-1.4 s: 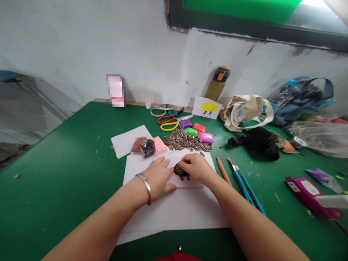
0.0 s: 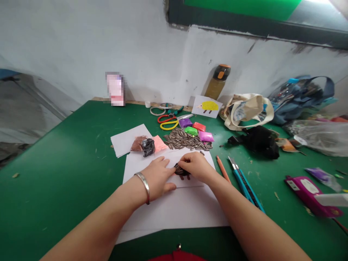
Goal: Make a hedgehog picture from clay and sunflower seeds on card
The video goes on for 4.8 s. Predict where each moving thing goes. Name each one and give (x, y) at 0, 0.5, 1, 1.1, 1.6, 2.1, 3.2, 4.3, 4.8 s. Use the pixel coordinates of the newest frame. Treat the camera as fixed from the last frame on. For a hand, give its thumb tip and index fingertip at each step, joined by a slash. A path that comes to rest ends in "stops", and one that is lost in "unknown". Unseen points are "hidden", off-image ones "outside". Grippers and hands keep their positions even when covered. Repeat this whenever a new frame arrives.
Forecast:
striped sunflower seed: (202, 153) (202, 153) (202, 153) (202, 153) (202, 153) hidden (193, 156) (182, 165) (182, 165)
right hand: (180, 164)/(180, 170) (187, 162)/(183, 161) (183, 162)/(181, 165) (182, 162)/(181, 165) (182, 162)/(180, 165) (190, 157)/(185, 157) (198, 155)/(192, 156) (187, 165)/(184, 169) (187, 165)/(183, 169)

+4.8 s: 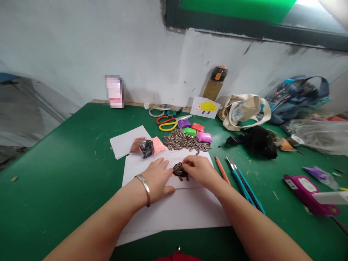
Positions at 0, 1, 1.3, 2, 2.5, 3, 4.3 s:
striped sunflower seed: (197, 153) (197, 153) (197, 152) (197, 149) (189, 158) (186, 168) (183, 170)
right hand: (186, 166)/(182, 170) (187, 166)/(181, 169) (189, 162)/(183, 162) (199, 147)/(196, 147) (195, 155)/(191, 157) (192, 166)/(190, 171) (188, 168)/(188, 173)

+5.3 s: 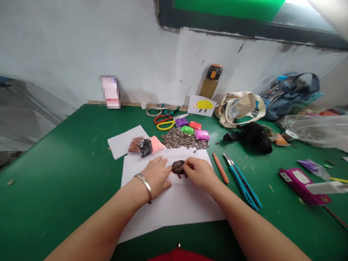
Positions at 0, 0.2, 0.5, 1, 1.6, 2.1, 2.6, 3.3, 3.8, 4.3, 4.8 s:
striped sunflower seed: hidden hidden hidden hidden (193, 146) (188, 164) (183, 169) (181, 170) (180, 169) (187, 167) (183, 168)
right hand: (187, 166)/(187, 172) (187, 165)/(186, 171) (186, 166)/(186, 172) (202, 150)/(197, 150) (198, 147)/(194, 147) (193, 164)/(188, 167) (188, 171)/(183, 173) (187, 170)/(183, 175) (184, 170)/(183, 176) (190, 168)/(188, 172) (187, 170)/(187, 175)

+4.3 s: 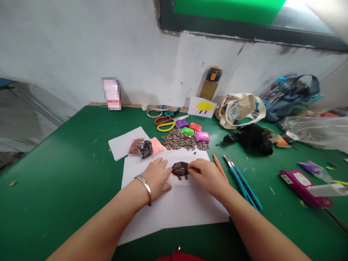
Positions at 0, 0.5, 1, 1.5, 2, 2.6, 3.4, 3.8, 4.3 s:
striped sunflower seed: (187, 169) (184, 169) (184, 168) (183, 167) (182, 167) (182, 167) (180, 164) hidden hidden
right hand: (191, 170)/(188, 174) (188, 171)/(187, 177) (189, 169)/(188, 175) (187, 169)/(187, 176) (187, 168)/(187, 176) (187, 168)/(186, 175) (184, 164)/(180, 168) (191, 156)/(186, 155) (196, 152)/(192, 154)

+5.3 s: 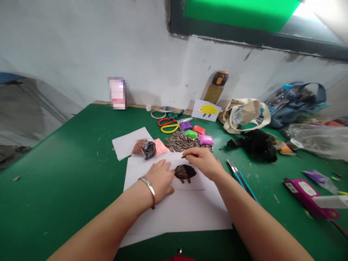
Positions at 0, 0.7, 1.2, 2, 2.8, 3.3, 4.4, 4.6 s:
striped sunflower seed: (183, 157) (180, 162) (180, 164) (182, 163) (183, 163) (182, 163) hidden hidden
right hand: (189, 157)/(183, 156) (183, 161)/(179, 165) (184, 162)/(179, 168) (186, 162)/(185, 170) (186, 161)/(185, 168) (185, 162)/(185, 168) (197, 151)/(192, 149) (196, 151)/(192, 150)

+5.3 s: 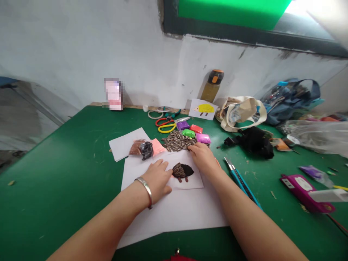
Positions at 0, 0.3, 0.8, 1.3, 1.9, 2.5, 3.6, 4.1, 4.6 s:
striped sunflower seed: hidden hidden (189, 149) (192, 148) (184, 162) stops
right hand: (192, 150)/(187, 149) (192, 151)/(188, 150) (193, 152)/(188, 150) (195, 149)/(191, 149) (188, 162)/(185, 161) (187, 162)/(182, 164) (185, 162)/(183, 170) (187, 163)/(182, 163) (188, 163)/(183, 165)

